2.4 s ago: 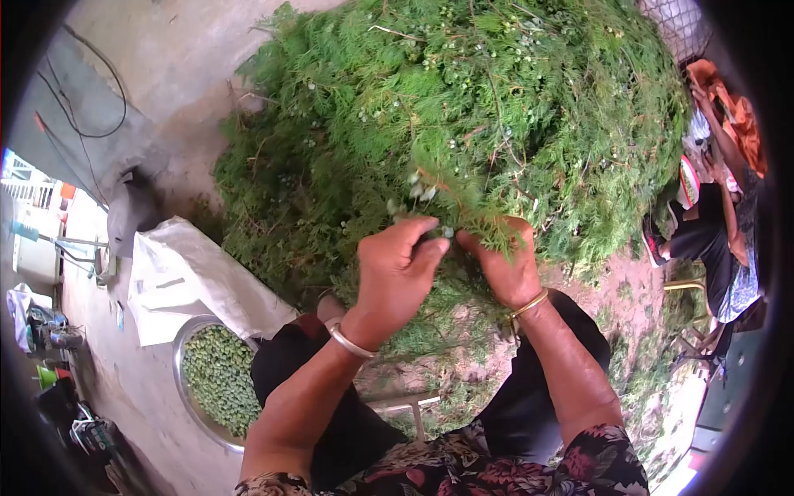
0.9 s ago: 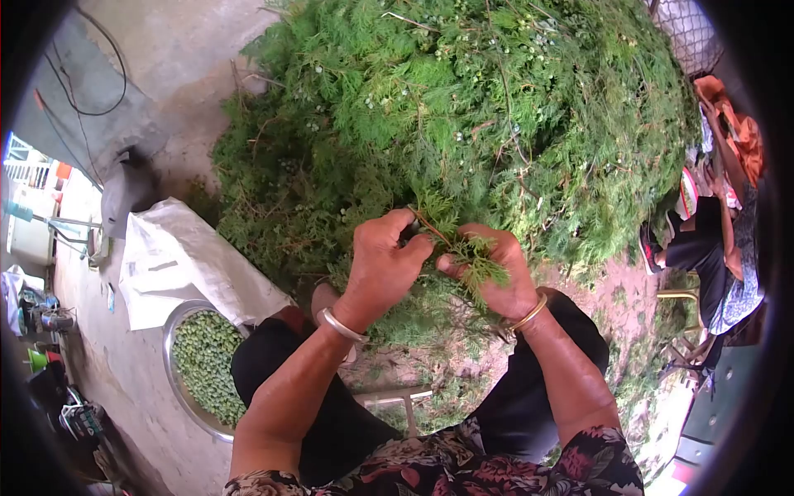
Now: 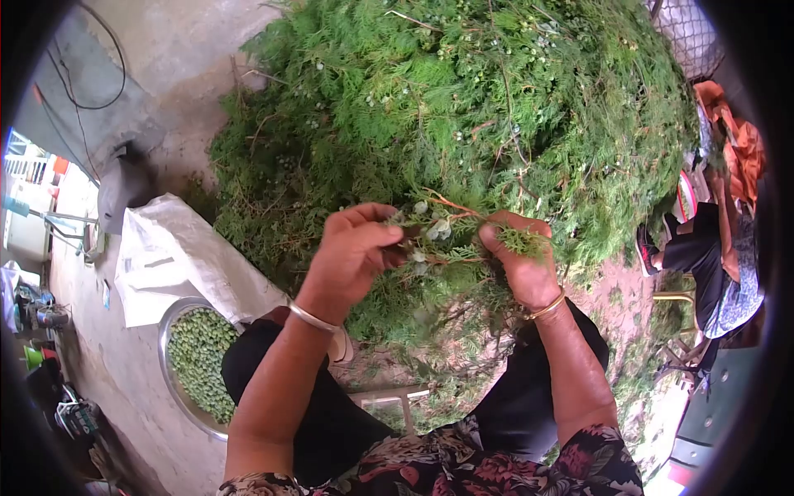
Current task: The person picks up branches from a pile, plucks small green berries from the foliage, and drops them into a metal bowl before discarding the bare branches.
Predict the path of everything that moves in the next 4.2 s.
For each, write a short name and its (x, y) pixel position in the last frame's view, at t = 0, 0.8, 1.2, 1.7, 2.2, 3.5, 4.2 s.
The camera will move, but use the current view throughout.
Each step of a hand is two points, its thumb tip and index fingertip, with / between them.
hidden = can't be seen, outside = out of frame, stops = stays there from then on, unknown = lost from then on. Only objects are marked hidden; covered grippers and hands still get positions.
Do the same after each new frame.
green cypress branch with reddish stem: (457, 248) (472, 244) (482, 249) (463, 251) (456, 258) (456, 275) (454, 274)
left hand: (389, 225)/(399, 210) (448, 259)/(434, 238) (457, 259)/(457, 242) (413, 202)/(434, 212) (424, 216)/(423, 207) (403, 227)/(405, 231) (409, 226)/(432, 220)
right hand: (479, 232)/(485, 225) (452, 247)/(456, 240) (467, 249)/(461, 242) (463, 245)/(460, 257) (447, 261)/(452, 271) (471, 275)/(469, 269) (479, 270)/(472, 279)

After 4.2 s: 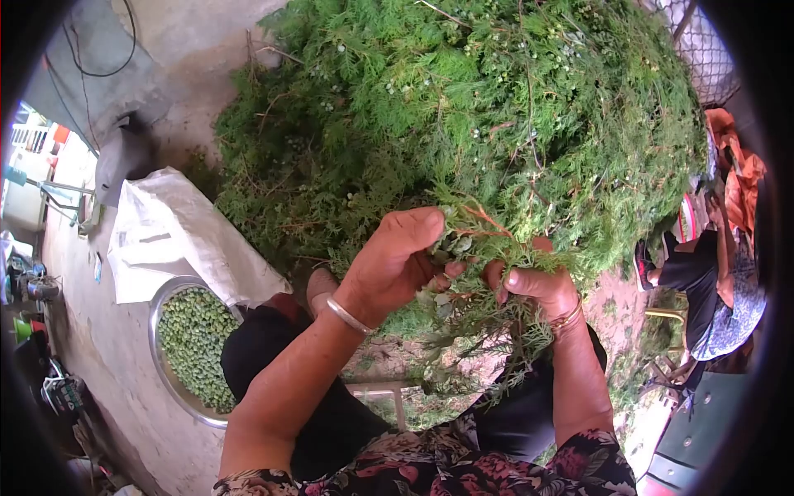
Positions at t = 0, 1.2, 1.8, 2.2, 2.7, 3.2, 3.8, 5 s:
green cypress branch with reddish stem: (484, 275) (479, 287) (526, 261) (507, 266) (488, 272) (502, 270) (473, 276) (485, 262)
handful of small green berries: hidden hidden (375, 261) (418, 243) hidden hidden hidden hidden
left hand: (446, 222)/(465, 217) (413, 285)/(392, 294) (383, 263)/(393, 261) (428, 218)/(438, 221) (440, 214)/(437, 218) (447, 236)/(452, 235) (432, 222)/(432, 217) (459, 262)/(458, 240)
right hand: (511, 273)/(496, 280) (472, 291)/(477, 297) (548, 242)/(541, 237) (531, 257)/(519, 236) (490, 276)/(487, 275) (536, 280)/(512, 250) (486, 274)/(477, 274) (494, 252)/(482, 255)

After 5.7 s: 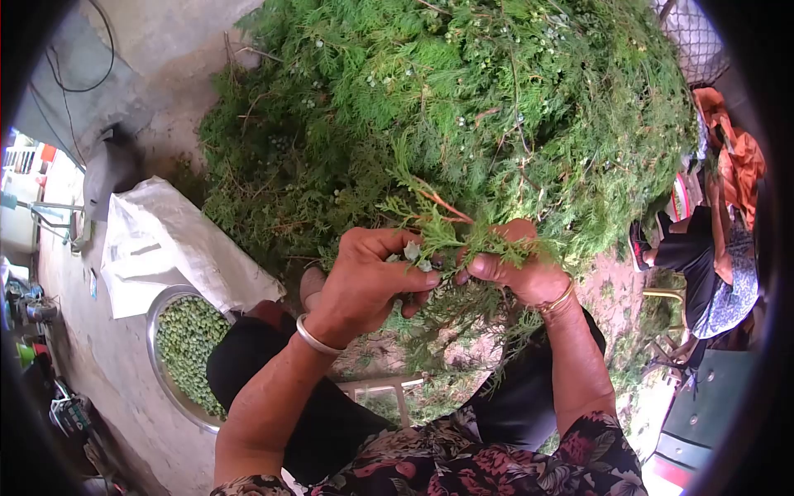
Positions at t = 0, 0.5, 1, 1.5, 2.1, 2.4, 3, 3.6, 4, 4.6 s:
green cypress branch with reddish stem: (462, 263) (504, 252) (505, 262) (507, 257) (494, 257) (487, 254) (501, 247) (509, 253) (507, 274) (530, 285)
handful of small green berries: hidden (375, 254) (410, 240) (417, 263) (412, 273) (402, 255) (450, 245) (457, 250) (421, 226) hidden
left hand: (437, 274)/(437, 257) (385, 224)/(396, 219) (432, 252)/(425, 261) (443, 226)/(449, 226) (439, 238)/(444, 241) (426, 217)/(426, 222) (463, 212)/(460, 213) (473, 215)/(472, 217) (421, 198)/(426, 195) (166, 360)/(155, 349)
right hand: (470, 262)/(458, 252) (523, 232)/(520, 205) (522, 241)/(507, 232) (525, 232)/(512, 234) (505, 233)/(518, 201) (502, 231)/(495, 231) (467, 241)/(475, 232) (480, 237)/(476, 232) (515, 208)/(499, 203) (556, 198)/(536, 210)

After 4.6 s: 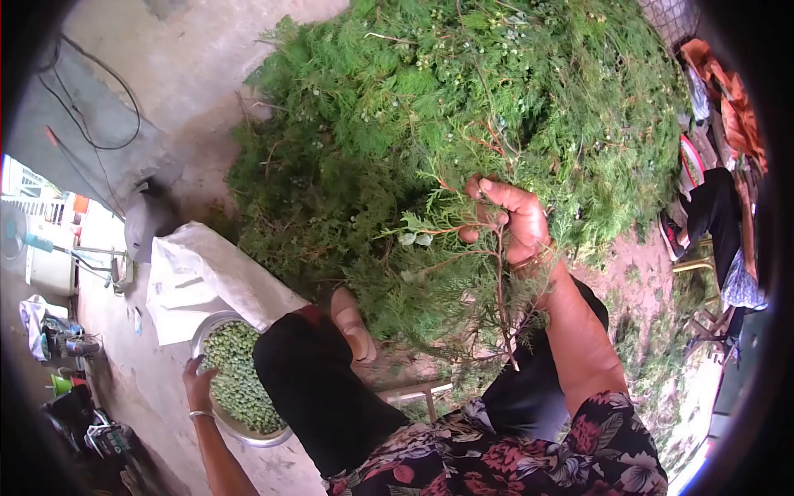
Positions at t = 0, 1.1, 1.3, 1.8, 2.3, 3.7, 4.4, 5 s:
green cypress branch with reddish stem: (481, 254) (486, 253) (512, 246) (491, 246) (468, 255) (458, 246) (510, 245) (514, 240)
handful of small green berries: hidden hidden (389, 263) (395, 248) (400, 233) hidden (368, 236) (378, 245)
left hand: (207, 367)/(198, 359) (407, 289)/(403, 282) (386, 252)/(392, 260) (421, 220)/(425, 207) (400, 205)/(409, 214) (428, 227)/(428, 233) (357, 202)/(381, 219) (377, 211)/(382, 231)
right hand: (485, 176)/(474, 190) (483, 174)/(476, 185) (520, 158)/(512, 167) (500, 165)/(497, 179) (445, 227)/(446, 216) (435, 245)/(447, 223) (549, 144)/(559, 179) (538, 144)/(548, 178)

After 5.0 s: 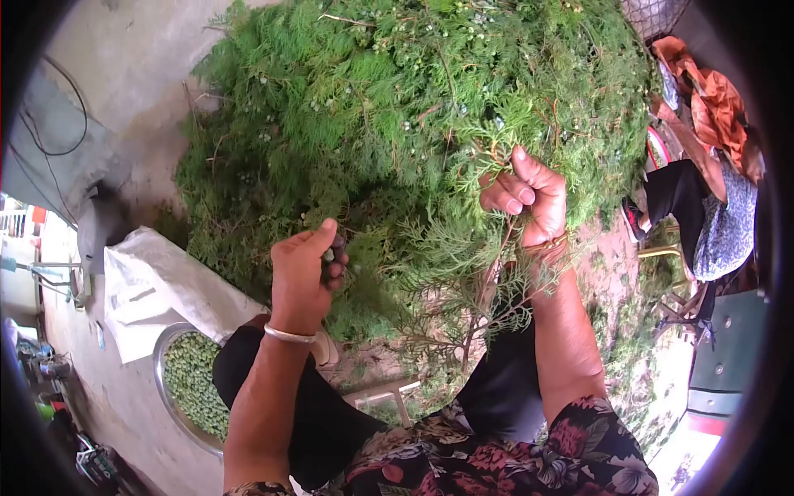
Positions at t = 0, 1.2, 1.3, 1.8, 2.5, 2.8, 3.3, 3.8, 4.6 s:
green cypress branch with reddish stem: (489, 250) (420, 238) (421, 232) (418, 256) (444, 277) (480, 247) (529, 253) (661, 364) hidden
handful of small green berries: (330, 255) hidden hidden hidden hidden (279, 247) hidden hidden hidden
left hand: (327, 217)/(334, 239) (398, 256)/(397, 260) (393, 250)/(394, 254) (386, 254)/(383, 253) (376, 271)/(394, 257) (255, 245)/(282, 231) (168, 392)/(152, 385) (182, 354)/(173, 342) (359, 250)/(361, 232)
right hand: (519, 140)/(529, 180) (401, 239)/(391, 235) (403, 233)/(395, 225) (397, 261)/(388, 209) (430, 264)/(420, 260) (505, 180)/(497, 194) (586, 178)/(583, 182) (666, 360)/(678, 349) (476, 293)/(483, 277)

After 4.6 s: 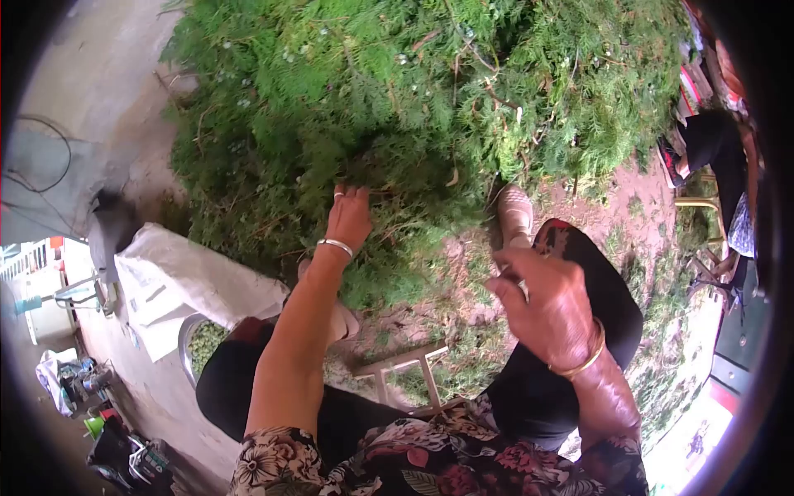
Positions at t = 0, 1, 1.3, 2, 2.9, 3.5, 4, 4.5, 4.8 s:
bushy green cypress branch: (378, 213) (285, 236) outside outside outside (448, 484) outside outside outside
left hand: (364, 211)/(363, 191) (158, 280)/(156, 257) outside outside outside outside outside outside outside
right hand: (500, 283)/(510, 261) (583, 408)/(622, 363) outside outside outside (481, 495)/outside outside outside outside

